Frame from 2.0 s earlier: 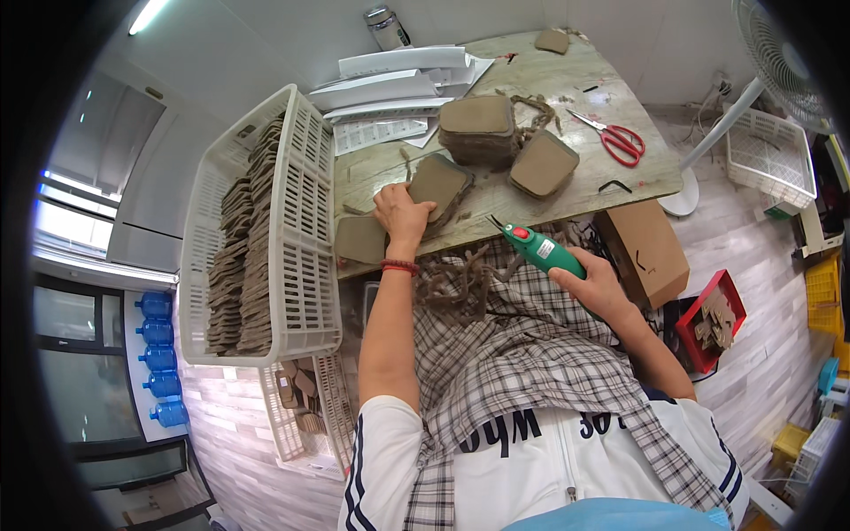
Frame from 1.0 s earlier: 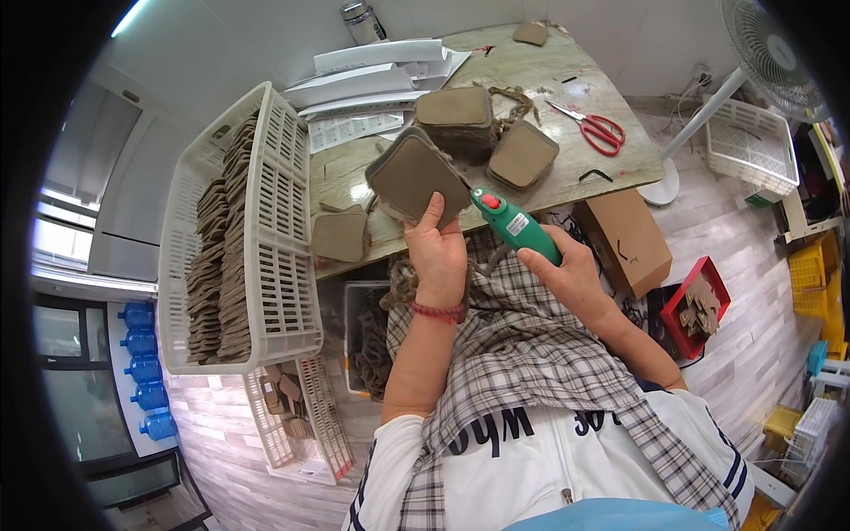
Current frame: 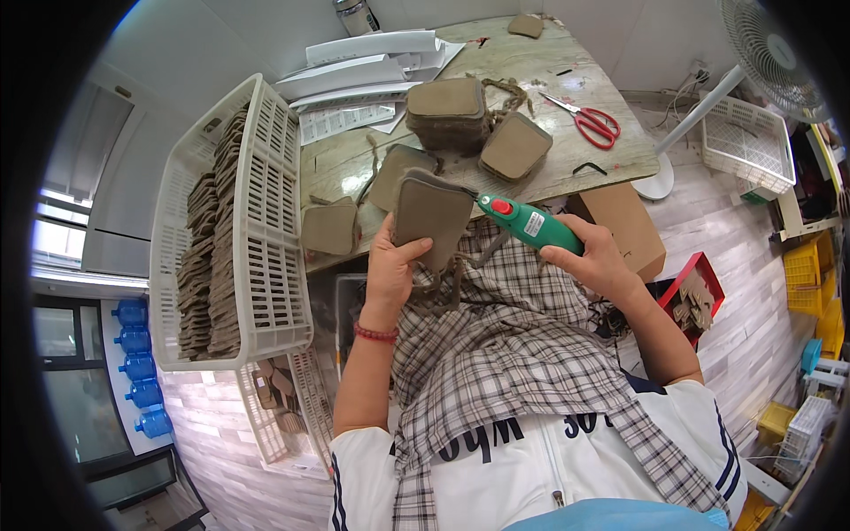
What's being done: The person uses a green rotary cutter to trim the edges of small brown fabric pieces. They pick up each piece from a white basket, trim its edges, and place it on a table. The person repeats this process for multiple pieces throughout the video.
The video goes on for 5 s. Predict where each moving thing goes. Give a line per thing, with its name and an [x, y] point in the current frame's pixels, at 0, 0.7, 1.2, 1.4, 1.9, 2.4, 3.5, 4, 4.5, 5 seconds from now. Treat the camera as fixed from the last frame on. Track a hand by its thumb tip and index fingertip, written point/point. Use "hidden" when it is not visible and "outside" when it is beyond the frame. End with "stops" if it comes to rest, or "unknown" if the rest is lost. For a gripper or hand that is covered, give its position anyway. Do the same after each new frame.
green electric cutter: [529, 223] [506, 239] [516, 252] [513, 258] [504, 261] [487, 264] [520, 232] [505, 225] [512, 208] [525, 200]
brown fabric piece: [432, 218] [445, 254] [416, 267] [414, 266] [428, 275] [438, 294] [329, 226] stops
brown fabric piece: [397, 173] [397, 173] [397, 173] [397, 173] [397, 173] [397, 173] [408, 169] [416, 170] [427, 171] [442, 195]
left hand: [430, 239]/[419, 207] [440, 273]/[436, 234] [408, 263]/[407, 243] [402, 255]/[401, 241] [420, 260]/[420, 246] [436, 280]/[441, 267] [403, 188]/[383, 183] unknown
right hand: [543, 254]/[546, 227] [525, 268]/[527, 239] [536, 275]/[535, 255] [534, 280]/[531, 257] [525, 285]/[524, 257] [508, 287]/[506, 259] [532, 255]/[533, 242] [514, 252]/[521, 234] [517, 239]/[526, 221] [534, 230]/[539, 214]

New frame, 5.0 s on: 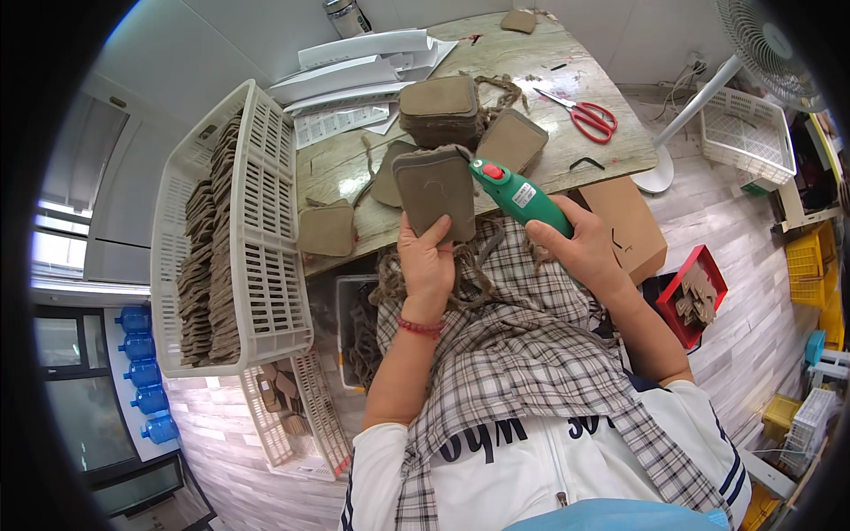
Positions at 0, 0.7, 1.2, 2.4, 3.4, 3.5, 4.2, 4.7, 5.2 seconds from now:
green electric cutter: [521, 198] [511, 236] [514, 241] [464, 255] [518, 237] [517, 238] [507, 228] [512, 213] [527, 218]
brown fabric piece: [436, 195] [439, 243] [423, 265] [422, 292] [318, 229] stops
brown fabric piece: [389, 175] [389, 175] [389, 175] [389, 175] [418, 177] [417, 177] [401, 183] [433, 190] [436, 223]
left hand: [445, 217]/[426, 194] [433, 261]/[426, 229] [411, 263]/[407, 239] [413, 269]/[413, 254] [411, 193]/[383, 180] [415, 192]/[388, 184] [423, 194]/[396, 182] [456, 208]/[430, 189] [446, 244]/[432, 212]
right hand: [530, 228]/[535, 211] [527, 265]/[531, 233] [532, 267]/[532, 247] [490, 277]/[488, 254] [529, 261]/[534, 252] [529, 261]/[533, 251] [516, 256]/[524, 236] [518, 242]/[526, 224] [540, 248]/[542, 225]

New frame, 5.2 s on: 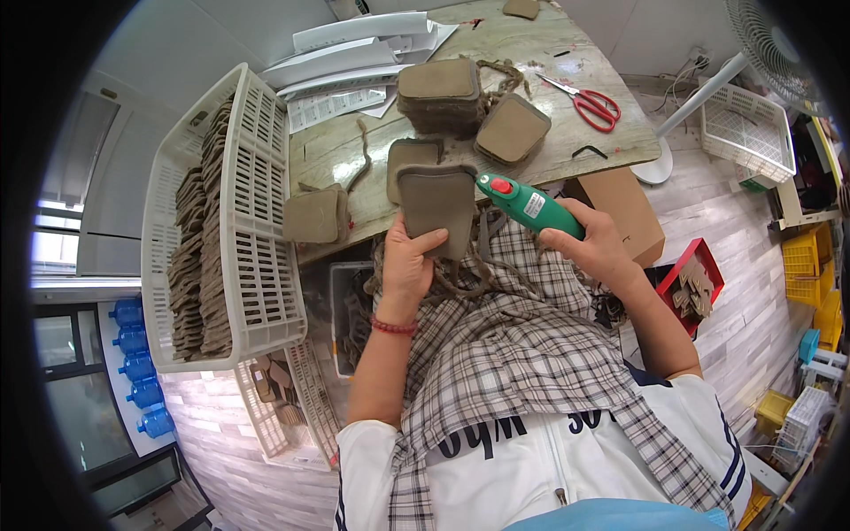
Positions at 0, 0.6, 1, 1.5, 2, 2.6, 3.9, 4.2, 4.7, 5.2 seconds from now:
green electric cutter: [530, 206] [511, 234] [506, 234] [506, 248] [497, 252] [499, 232] [510, 213] [514, 207] [521, 191] [530, 225]
brown fabric piece: [437, 210] [440, 246] [438, 260] [406, 257] [427, 270] [334, 232] [311, 210] stops
brown fabric piece: [413, 158] [413, 158] [413, 158] [413, 158] [413, 158] [413, 158] [396, 161] [416, 164] [446, 188] [436, 222]
left hand: [446, 231]/[430, 197] [437, 267]/[435, 223] [427, 278]/[435, 238] [396, 244]/[394, 235] [423, 256]/[423, 245] [327, 221]/[327, 207] [415, 177]/[396, 163] [435, 182]/[416, 166] [459, 211]/[445, 191] [428, 243]/[426, 207]
right hand: [543, 237]/[545, 213] [527, 263]/[531, 232] [524, 260]/[525, 237] [527, 271]/[525, 247] [517, 276]/[516, 248] [515, 259]/[512, 240] [517, 242]/[522, 223] [520, 238]/[527, 219] [529, 223]/[534, 206] [546, 252]/[548, 221]

